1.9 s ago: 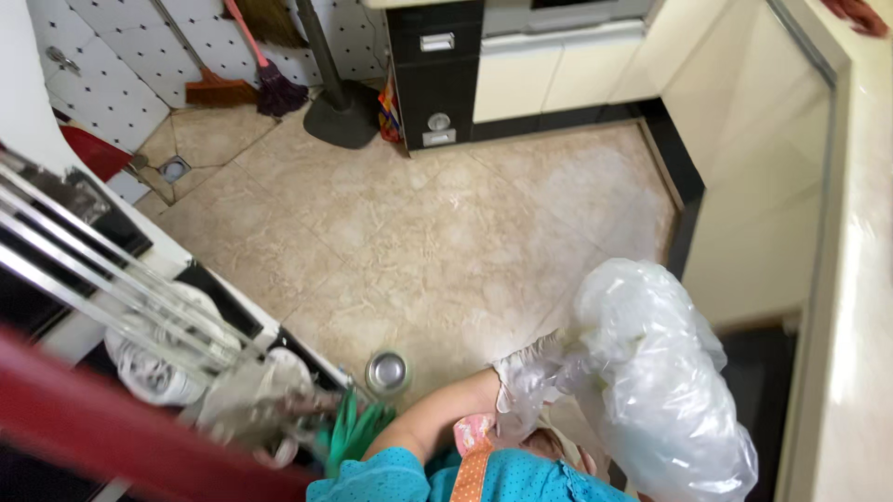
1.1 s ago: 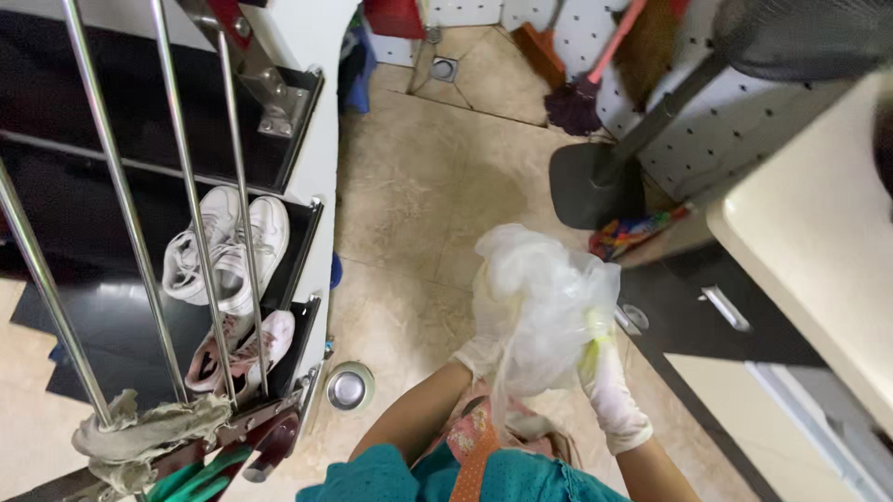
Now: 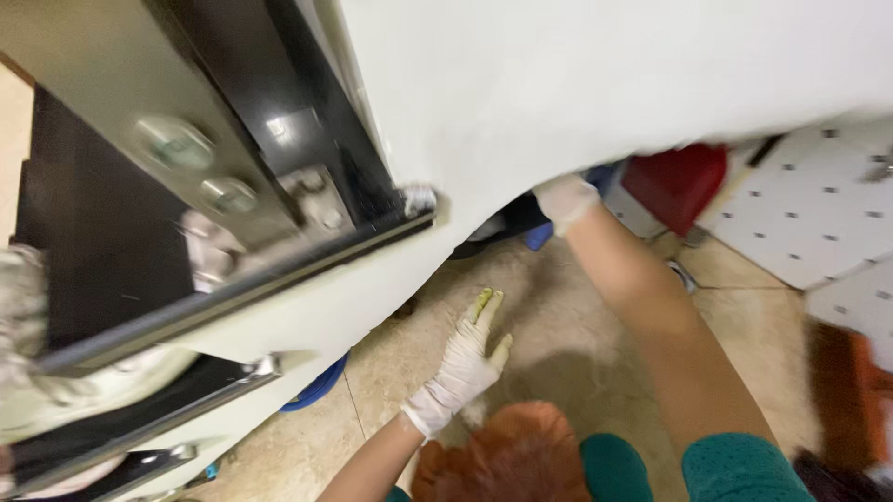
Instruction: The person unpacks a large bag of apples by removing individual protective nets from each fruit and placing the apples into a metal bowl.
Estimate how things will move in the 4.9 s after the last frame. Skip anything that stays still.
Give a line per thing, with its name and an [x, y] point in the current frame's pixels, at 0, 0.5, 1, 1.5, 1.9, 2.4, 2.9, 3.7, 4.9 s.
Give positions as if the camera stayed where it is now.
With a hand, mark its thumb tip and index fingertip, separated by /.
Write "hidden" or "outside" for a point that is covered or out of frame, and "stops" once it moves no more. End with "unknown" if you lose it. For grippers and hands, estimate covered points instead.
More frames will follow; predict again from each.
left hand: [507, 341]/[496, 293] [478, 346]/[464, 311] [541, 393]/[531, 349] outside outside outside unknown
right hand: [506, 131]/[513, 112] [440, 160]/[445, 139] [608, 260]/[626, 233] outside outside unknown

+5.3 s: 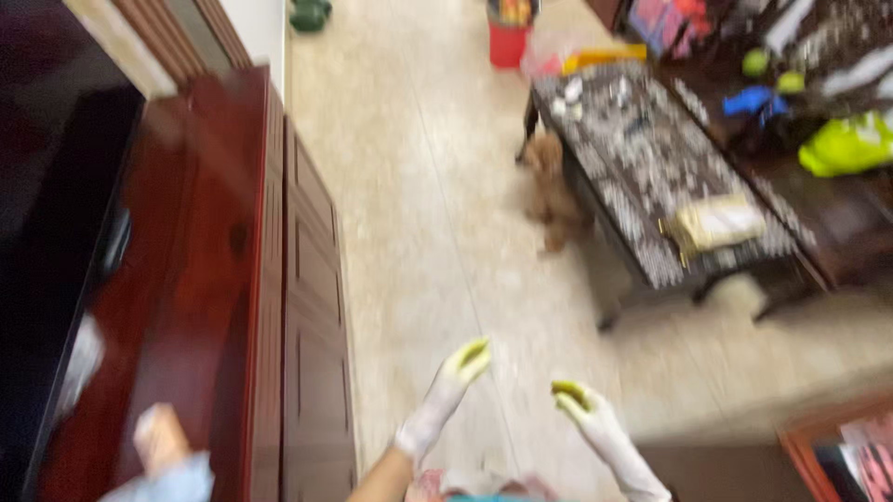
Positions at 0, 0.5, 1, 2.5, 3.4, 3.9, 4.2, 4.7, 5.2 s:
left hand: [480, 359]/[481, 343] [409, 125]/[412, 129] [394, 31]/[395, 37] outside outside outside outside outside outside
right hand: [555, 399]/[550, 386] [475, 124]/[476, 121] [463, 4]/[465, 6] outside outside outside outside stops

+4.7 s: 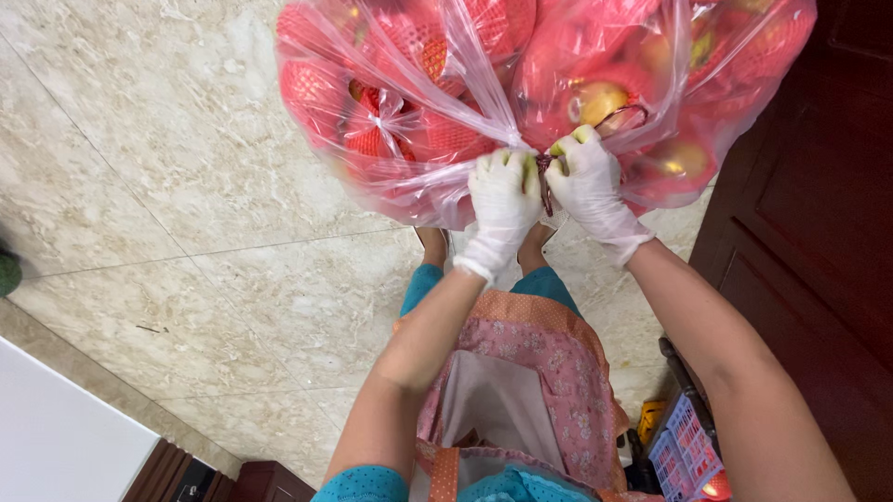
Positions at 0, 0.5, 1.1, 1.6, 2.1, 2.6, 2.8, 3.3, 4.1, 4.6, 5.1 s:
large clear bag of netted apples: [659, 84] [659, 90] [656, 97] [642, 115] [642, 119] [640, 122] stops
knotted clear bag of netted apples: [398, 100] [401, 106] [397, 104] [389, 104] [392, 111] [398, 120] [397, 121] [401, 115] [404, 109] [399, 113] [400, 120]
dark red string: [543, 170] [540, 170] [541, 175] [522, 178] [525, 195] [502, 228] [503, 229] [501, 246] [522, 242] [522, 228] [515, 237]
left hand: [534, 173]/[530, 160] [541, 167]/[542, 165] [523, 165]/[530, 147] [514, 161]/[517, 166] [501, 189]/[506, 192] [489, 262]/[496, 250] [489, 259]/[488, 248] [472, 215]/[480, 208] [512, 223]/[515, 206] stops
right hand: [556, 166]/[556, 157] [549, 174]/[555, 162] [548, 187]/[555, 181] [511, 208]/[529, 188] [521, 209]/[524, 209] [493, 233]/[490, 222] [499, 238]/[493, 236] [511, 259]/[503, 274] [551, 258]/[544, 278] [546, 232]/[546, 212] [550, 218]/[543, 207]

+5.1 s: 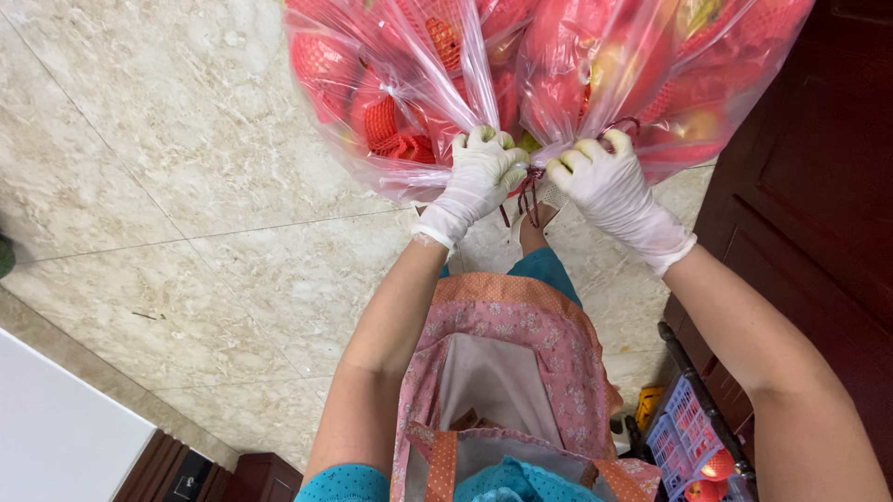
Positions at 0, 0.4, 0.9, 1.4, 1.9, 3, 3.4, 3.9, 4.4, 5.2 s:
large clear bag of netted apples: [653, 72] [655, 71] [660, 67] [658, 71] [658, 69] [673, 46] [678, 64] [677, 71] [669, 71] [669, 71]
knotted clear bag of netted apples: [405, 84] [403, 83] [407, 79] [404, 81] [404, 89] [412, 61] [422, 57] [423, 65] [416, 63] [413, 68]
dark red string: [533, 177] [531, 179] [538, 164] [542, 154] [550, 135] [550, 137] [555, 139] [553, 146] [557, 131] [575, 131]
left hand: [522, 177]/[527, 162] [522, 176]/[524, 162] [527, 164]/[527, 152] [538, 165]/[541, 135] [546, 146]/[546, 126] [549, 146]/[553, 135] [551, 148]/[553, 135] [550, 151]/[553, 139] [553, 149]/[552, 137] [540, 158]/[548, 140]
right hand: [562, 172]/[555, 161] [542, 169]/[547, 161] [547, 166]/[546, 153] [556, 153]/[558, 143] [554, 142]/[560, 131] [563, 145]/[566, 131] [561, 139]/[561, 126] [566, 128]/[573, 125] [569, 126]/[576, 126] [605, 129]/[603, 129]

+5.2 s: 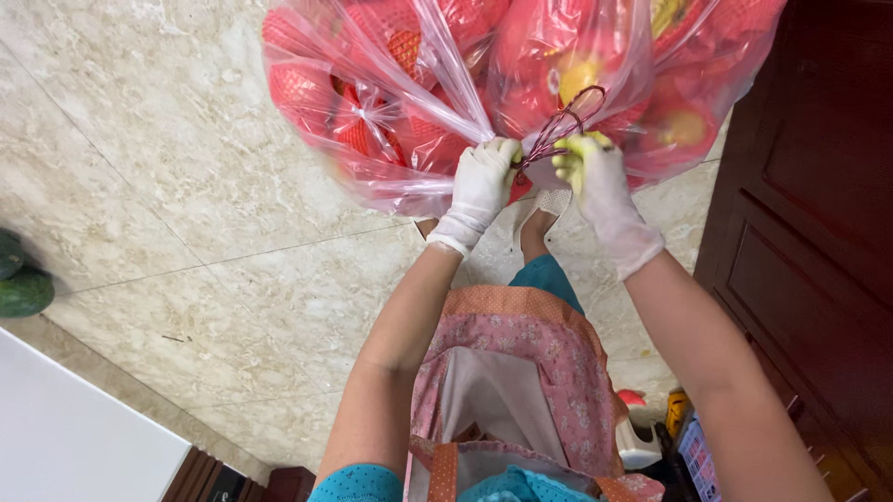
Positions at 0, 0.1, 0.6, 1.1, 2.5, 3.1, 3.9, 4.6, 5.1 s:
knotted clear bag of netted apples: [380, 95] [379, 94] [383, 99] [375, 101] [380, 90] [397, 74] stops
dark red string: [547, 142] [540, 151] [541, 203] [511, 185] [516, 195] [513, 186] [523, 176] [527, 169] [490, 227]
left hand: [514, 171]/[519, 153] [510, 173]/[519, 149] [498, 172]/[509, 159] [465, 199]/[467, 191] [492, 162]/[491, 152] [422, 161]/[441, 169] [485, 238]/[483, 221] [517, 169]/[522, 165] [501, 272]/[505, 273]
right hand: [578, 138]/[576, 138] [577, 164]/[581, 154] [623, 309]/[631, 282] [567, 213]/[571, 200] [544, 258]/[548, 254] [602, 289]/[606, 271] [530, 169]/[534, 163] [561, 182]/[556, 170] [612, 261]/[623, 228]

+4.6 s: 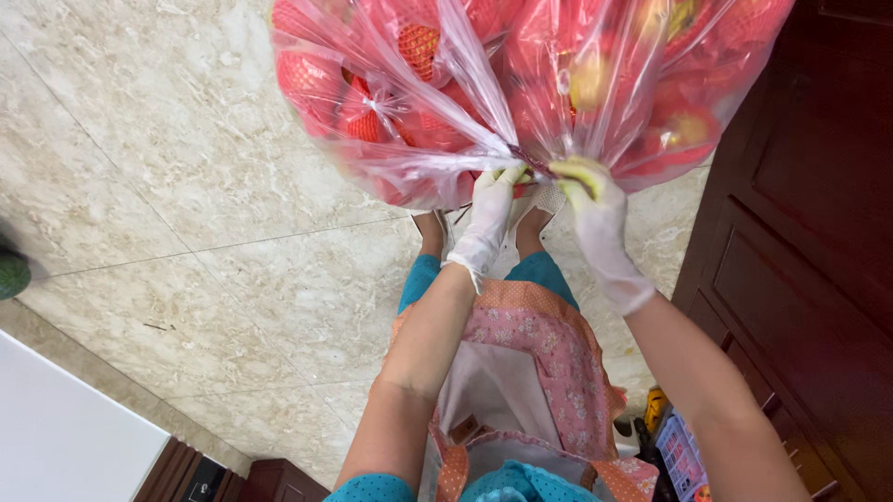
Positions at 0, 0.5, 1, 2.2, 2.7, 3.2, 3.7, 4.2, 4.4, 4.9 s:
large clear bag of netted apples: [642, 77] [633, 84] [627, 97] [640, 97] [663, 108] [666, 68] [684, 89] [696, 265] [639, 357] [623, 424]
dark red string: [533, 166] [495, 222] [378, 342] [585, 121] [610, 131] [587, 129] [625, 113] [725, 280] [686, 347] [685, 456]
left hand: [521, 166]/[526, 161] [505, 267]/[507, 267] [400, 391]/[406, 388] [549, 181]/[549, 163] [579, 205]/[582, 201] [578, 194]/[580, 194] [582, 199]/[578, 205] [659, 325]/[653, 330] [631, 383]/[622, 390] [654, 469]/[647, 476]
right hand: [568, 180]/[563, 167] [611, 259]/[623, 227] [550, 244]/[553, 219] [521, 155]/[519, 154] [524, 204]/[520, 177] [627, 216]/[657, 211] [660, 256]/[648, 248] [690, 381]/[681, 391] [643, 468]/[634, 464] outside

